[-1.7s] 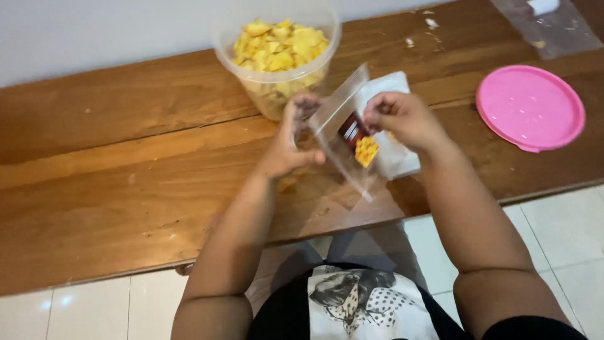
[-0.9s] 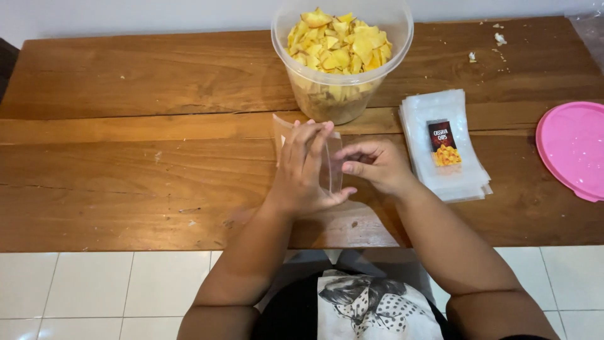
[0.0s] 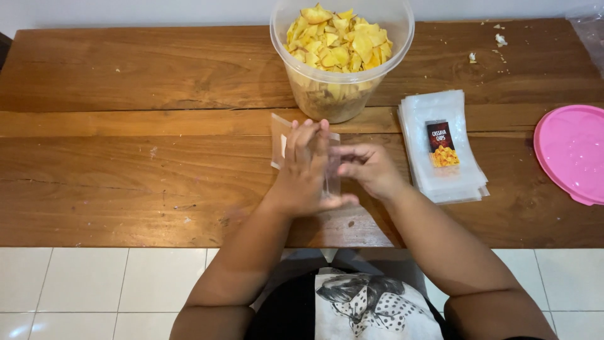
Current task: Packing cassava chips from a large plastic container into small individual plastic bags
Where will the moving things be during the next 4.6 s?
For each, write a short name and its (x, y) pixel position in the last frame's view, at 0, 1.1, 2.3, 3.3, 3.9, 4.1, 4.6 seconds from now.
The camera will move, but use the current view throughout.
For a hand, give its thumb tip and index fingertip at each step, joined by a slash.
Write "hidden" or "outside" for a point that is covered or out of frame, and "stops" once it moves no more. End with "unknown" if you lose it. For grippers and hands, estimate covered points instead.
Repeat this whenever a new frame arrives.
clear labeled zip bag: (304, 151) (313, 134) (305, 136) (289, 141) (293, 144) (291, 142) (303, 137)
left hand: (358, 200)/(328, 123) (336, 159)/(335, 137) (317, 155)/(314, 162) (319, 152)/(320, 141) (248, 140)/(267, 107) (262, 131)/(266, 106) (253, 127)/(265, 106)
right hand: (331, 173)/(327, 150) (333, 154)/(337, 137) (341, 153)/(355, 163) (314, 181)/(315, 159) (333, 165)/(320, 165) (313, 187)/(314, 152) (335, 162)/(325, 162)

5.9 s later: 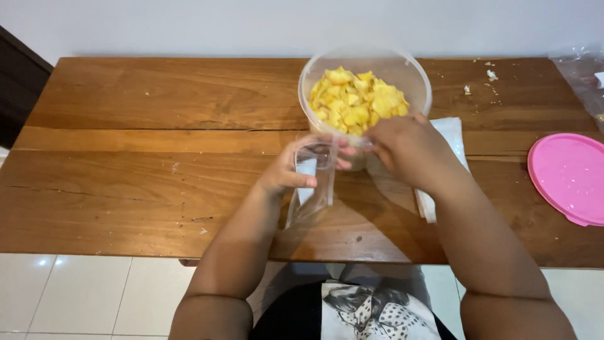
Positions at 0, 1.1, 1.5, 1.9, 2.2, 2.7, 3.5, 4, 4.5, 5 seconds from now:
clear labeled zip bag: (312, 179) (346, 192) (341, 194) (337, 194) (331, 199) (328, 205) (328, 205) (343, 198) (340, 193) (339, 193)
large clear plastic container of chips: (362, 104) (374, 117) stops
pinch of yellow cassava chips: hidden hidden hidden (392, 113) (395, 111) (348, 169) (332, 207) (336, 200) stops
left hand: (320, 189)/(341, 138) (340, 229)/(373, 170) (334, 220)/(373, 179) (333, 215)/(374, 178) (329, 211)/(373, 175) (331, 214)/(360, 186) (327, 211)/(362, 176) (331, 225)/(372, 180) (333, 212)/(370, 179) (336, 213)/(375, 178)
right hand: (373, 149)/(372, 141) (391, 136)/(389, 104) (387, 136)/(381, 118) (383, 124)/(384, 107) (387, 134)/(390, 108) (343, 187)/(344, 164) (353, 181)/(340, 177) (380, 129)/(377, 106) (354, 153)/(352, 131) (377, 127)/(374, 117)

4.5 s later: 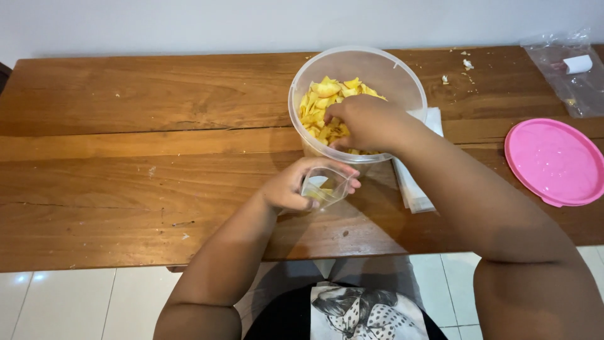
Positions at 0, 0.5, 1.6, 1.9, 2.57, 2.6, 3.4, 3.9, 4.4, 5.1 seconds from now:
clear labeled zip bag: (324, 188) (322, 189) (320, 187) (319, 189) (320, 189) (320, 189) (313, 195) (309, 191) stops
pinch of yellow cassava chips: (321, 195) (321, 195) (320, 197) (320, 197) (320, 198) (320, 198) (311, 207) (304, 205) (304, 202) hidden
pinch of yellow cassava chips: hidden hidden hidden hidden (361, 108) (361, 106) (362, 105) (342, 152) (328, 157) (320, 173)
left hand: (318, 209)/(354, 173) (320, 209)/(358, 171) (312, 205)/(356, 172) (313, 205)/(356, 172) (313, 203)/(354, 172) (313, 204)/(353, 172) (311, 205)/(351, 174) (308, 204)/(348, 171) (308, 200)/(349, 173) (310, 200)/(344, 174)
right hand: (337, 147)/(333, 125) (358, 120)/(355, 109) (343, 139)/(345, 105) (355, 130)/(355, 113) (359, 117)/(355, 107) (358, 116)/(356, 106) (366, 105)/(372, 99) (357, 144)/(350, 132) (328, 158)/(330, 153) (317, 162)/(312, 159)

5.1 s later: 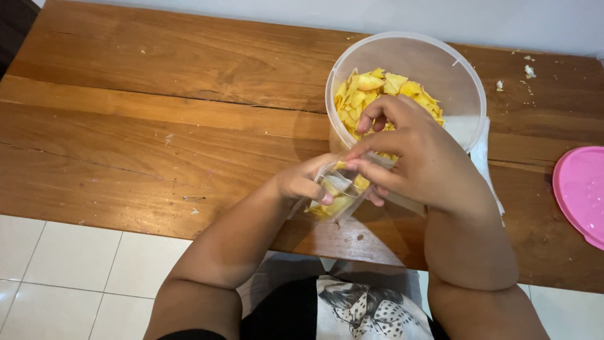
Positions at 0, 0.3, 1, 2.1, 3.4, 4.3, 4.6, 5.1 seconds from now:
clear labeled zip bag: (333, 192) (334, 192) (333, 194) (345, 190) (346, 188) (340, 194) stops
pinch of yellow cassava chips: (351, 176) (343, 188) hidden hidden hidden hidden hidden hidden
pinch of yellow cassava chips: hidden hidden hidden hidden (407, 133) (373, 161) (367, 175) (345, 189)
left hand: (333, 202)/(375, 179) (329, 205)/(372, 180) (330, 208)/(362, 176) (319, 210)/(385, 184) (316, 201)/(385, 178) (326, 189)/(385, 177) (323, 192)/(382, 180) (324, 193)/(379, 186)
right hand: (349, 163)/(344, 159) (359, 174)/(349, 180) (342, 228)/(351, 205) (402, 155)/(393, 136) (409, 143)/(406, 124) (371, 168)/(364, 152) (368, 181)/(351, 168) (363, 174)/(352, 175)

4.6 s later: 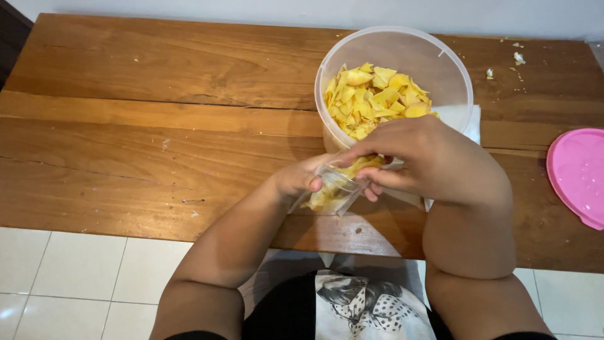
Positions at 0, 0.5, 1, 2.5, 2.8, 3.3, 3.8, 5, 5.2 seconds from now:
pinch of yellow cassava chips: (358, 168) (339, 183) hidden hidden hidden hidden hidden hidden hidden
yellow cassava chip: hidden hidden hidden hidden hidden hidden hidden (388, 98) (360, 144)
left hand: (317, 188)/(376, 173) (318, 188)/(373, 180) (306, 211)/(378, 171) (311, 188)/(377, 168) (311, 188)/(379, 167) (314, 181)/(375, 168) (311, 182)/(377, 169) (315, 179)/(375, 166) (317, 181)/(378, 166)
right hand: (360, 174)/(342, 162) (355, 168)/(344, 169) (398, 119)/(395, 102) (377, 145)/(382, 147) (376, 151)/(376, 156) (366, 137)/(359, 134) (381, 125)/(380, 126) (398, 93)/(400, 93) (368, 141)/(367, 132)

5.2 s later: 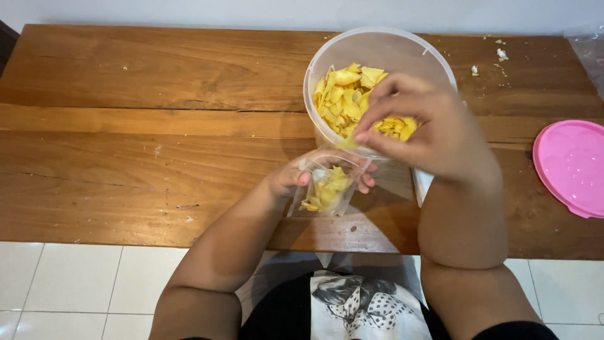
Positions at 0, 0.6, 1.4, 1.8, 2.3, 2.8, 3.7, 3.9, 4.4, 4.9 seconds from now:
clear labeled zip bag: (327, 186) (315, 197) (385, 149) (388, 154) (365, 159) (367, 150) (367, 146) (371, 132) (369, 137) (363, 152)
left hand: (309, 180)/(368, 163) (299, 196)/(342, 173) (389, 133)/(379, 107) (377, 113)/(368, 122) (374, 114)/(349, 129) (366, 105)/(351, 113) (360, 98)/(347, 107) (355, 82)/(346, 91) (360, 85)/(350, 100) (367, 108)/(356, 122)
right hand: (356, 139)/(355, 131) (329, 218)/(329, 184) (477, 72)/(416, 67) (394, 114)/(401, 106) (374, 116)/(377, 123) (387, 110)/(398, 118) (401, 104)/(408, 110) (410, 76)/(422, 94) (398, 70)/(407, 57) (397, 121)/(399, 122)

